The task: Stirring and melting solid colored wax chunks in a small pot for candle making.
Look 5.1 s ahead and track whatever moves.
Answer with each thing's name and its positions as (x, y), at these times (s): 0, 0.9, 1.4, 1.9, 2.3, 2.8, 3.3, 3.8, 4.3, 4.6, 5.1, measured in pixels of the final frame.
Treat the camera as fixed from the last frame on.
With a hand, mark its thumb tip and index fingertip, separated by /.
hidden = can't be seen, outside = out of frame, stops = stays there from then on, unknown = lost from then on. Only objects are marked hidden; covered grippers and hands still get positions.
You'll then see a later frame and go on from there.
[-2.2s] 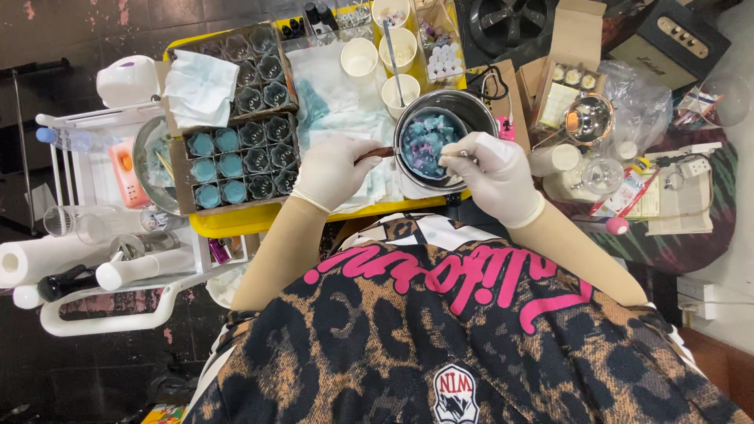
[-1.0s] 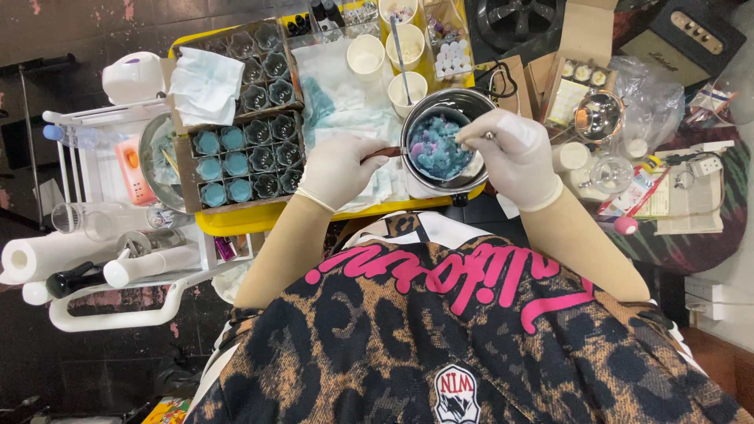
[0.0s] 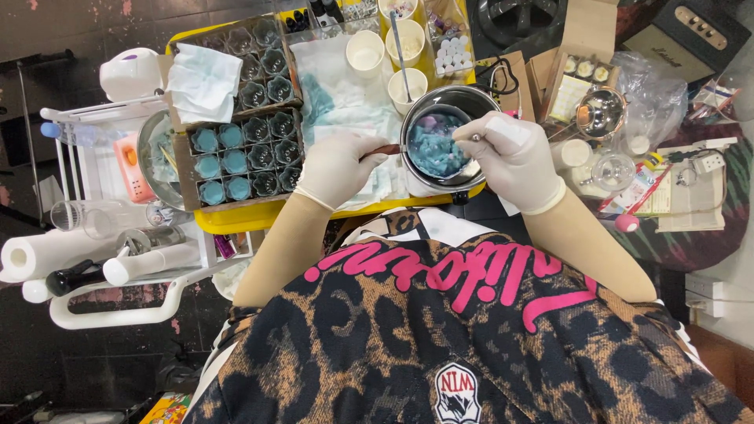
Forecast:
long thin metal stirring spoon: (459, 141) (465, 133) (461, 146) (479, 145) (465, 131) (461, 149) (481, 154) (476, 134) (468, 158) (488, 155) (473, 132)
right hand: (464, 142)/(461, 137) (472, 126)/(465, 120) (465, 143)/(458, 140) (495, 131)/(489, 122) (469, 133)/(459, 124) (469, 145)/(458, 141) (489, 151)/(478, 136) (488, 125)/(474, 122) (472, 154)/(461, 151) (501, 153)/(483, 145) (484, 130)/(469, 125)

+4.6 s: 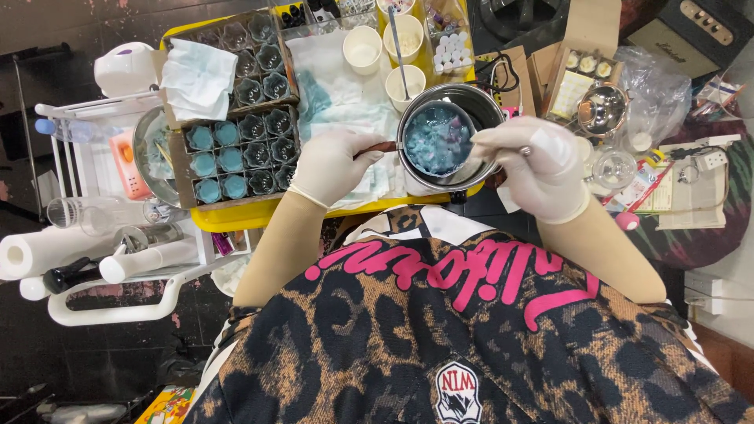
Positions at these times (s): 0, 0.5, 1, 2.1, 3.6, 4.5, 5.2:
long thin metal stirring spoon: (485, 150) (470, 126) (461, 150) (473, 144) (450, 146) (435, 150) (450, 147)
small wooden-handled pot of blue wax: (438, 139) (438, 139) (437, 139) (438, 140) (417, 127) (416, 128) (423, 130)
left hand: (381, 155)/(384, 144) (381, 155)/(384, 145) (381, 155)/(386, 145) (383, 154)/(387, 147) (362, 146)/(367, 136) (360, 146)/(367, 137) (369, 148)/(375, 140)
right hand: (498, 147)/(480, 139) (481, 124)/(466, 119) (466, 145)/(453, 147) (484, 142)/(478, 143) (466, 152)/(454, 153) (441, 152)/(431, 149) (463, 145)/(455, 138)

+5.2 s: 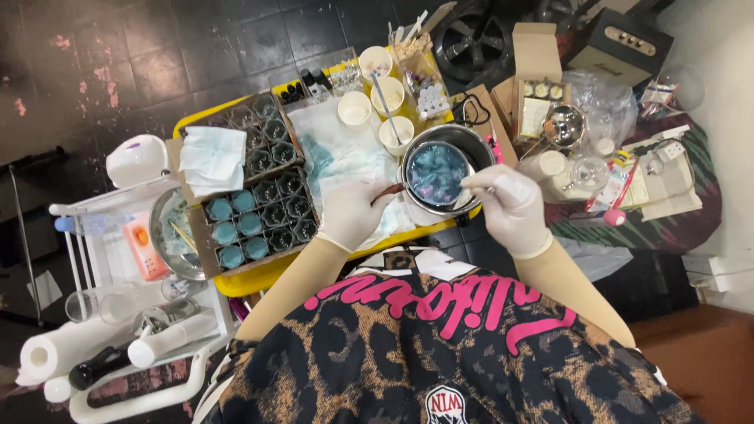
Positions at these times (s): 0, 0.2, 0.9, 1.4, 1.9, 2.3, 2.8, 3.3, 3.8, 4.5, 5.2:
long thin metal stirring spoon: (468, 188) (465, 195) (467, 178) (471, 185) (462, 174) (466, 163) (468, 178) (479, 178) (469, 176) (490, 177) (488, 166)
right hand: (479, 185)/(471, 181) (472, 191)/(466, 187) (480, 180)/(460, 167) (480, 182)/(467, 180) (468, 171)/(459, 168) (468, 159)/(464, 159) (472, 172)/(467, 170) (490, 169)/(477, 167) (476, 173)/(470, 171) (521, 167)/(510, 163) (508, 163)/(497, 166)

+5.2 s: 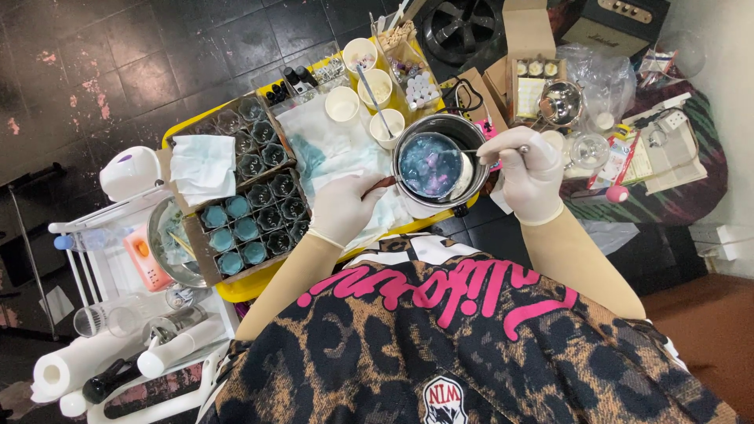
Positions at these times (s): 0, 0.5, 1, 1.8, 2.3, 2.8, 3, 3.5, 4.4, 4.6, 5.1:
long thin metal stirring spoon: (477, 151) (467, 175) (457, 177) (473, 169) (466, 168) (461, 170) (470, 162) (480, 148) (470, 127) (467, 120) (468, 113)
left hand: (384, 191)/(386, 182) (384, 190)/(384, 182) (383, 190)/(384, 181) (381, 191)/(384, 180) (381, 189)/(384, 180) (383, 191)/(385, 180) (383, 191)/(384, 182) (382, 191)/(382, 182) (435, 152)/(434, 134) (452, 148)/(450, 135) (447, 149)/(442, 145)
right hand: (498, 146)/(487, 150) (477, 170)/(466, 171) (464, 173)/(456, 173) (488, 163)/(477, 165) (472, 170)/(473, 167) (466, 172)/(459, 168) (500, 151)/(492, 150) (510, 130)/(504, 129) (495, 93)/(488, 98) (481, 87)/(476, 92) (485, 75)/(480, 83)

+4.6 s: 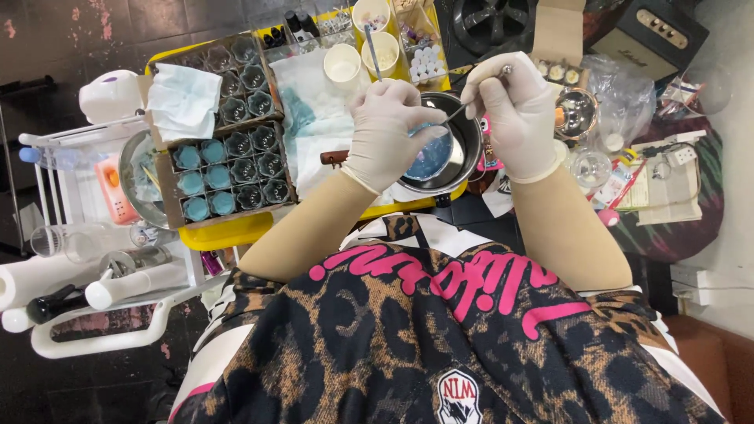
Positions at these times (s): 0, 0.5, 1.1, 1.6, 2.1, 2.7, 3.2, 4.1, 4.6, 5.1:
long thin metal stirring spoon: (462, 108) (464, 101) (479, 99) (494, 125) (469, 152) (489, 136) (486, 134) (495, 135) (507, 137) (502, 142)
left hand: (441, 136)/(442, 122) (435, 137)/(432, 132) (430, 149)/(427, 145) (420, 165)/(426, 139) (413, 163)/(428, 140) (415, 158)/(425, 124) (431, 153)/(437, 103) (417, 123)/(410, 82) (394, 108)/(422, 108) (375, 163)/(357, 114)
right hand: (483, 76)/(477, 80) (490, 63)/(483, 71) (516, 48)/(509, 67) (548, 96)/(536, 101) (496, 162)/(495, 165) (523, 142)/(517, 139) (532, 130)/(520, 126) (552, 127)/(544, 124) (542, 122)/(548, 120) (551, 147)/(534, 135)

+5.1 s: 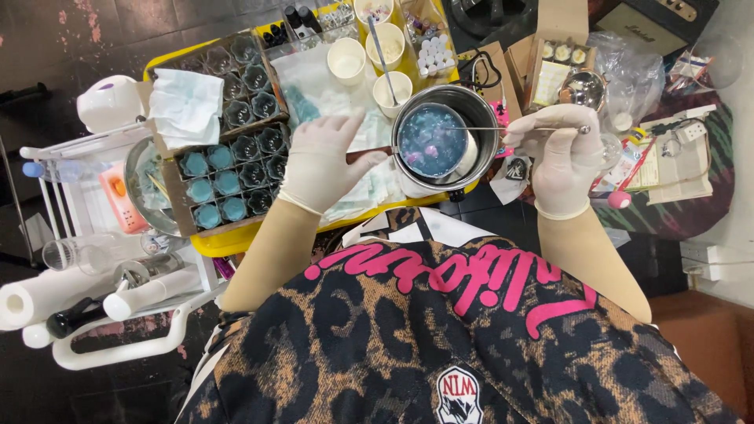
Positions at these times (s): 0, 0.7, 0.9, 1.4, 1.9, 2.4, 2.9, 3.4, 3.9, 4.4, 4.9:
long thin metal stirring spoon: (511, 130) (520, 126) (526, 130) (523, 121) (465, 134) (481, 148) (473, 142) (463, 131) (428, 188) (421, 197) (466, 163)
small wooden-handled pot of blue wax: (432, 139) (424, 138) (423, 140) (420, 140) (418, 140) (417, 138) (416, 138) (415, 135) stops
left hand: (382, 159)/(361, 111) (368, 166)/(366, 134) (367, 166)/(366, 134) (366, 166)/(364, 136) (367, 164)/(364, 136) (363, 164)/(364, 135) (365, 159)/(364, 135) stops
right hand: (564, 131)/(544, 120) (574, 121)/(570, 118) (575, 131)/(575, 124) (581, 108)/(575, 106) (476, 108)/(475, 115) (526, 117)/(516, 124) (509, 112)/(493, 125) (505, 110)/(488, 121) (425, 193)/(429, 190) (434, 230)/(425, 224) (489, 171)/(490, 169)

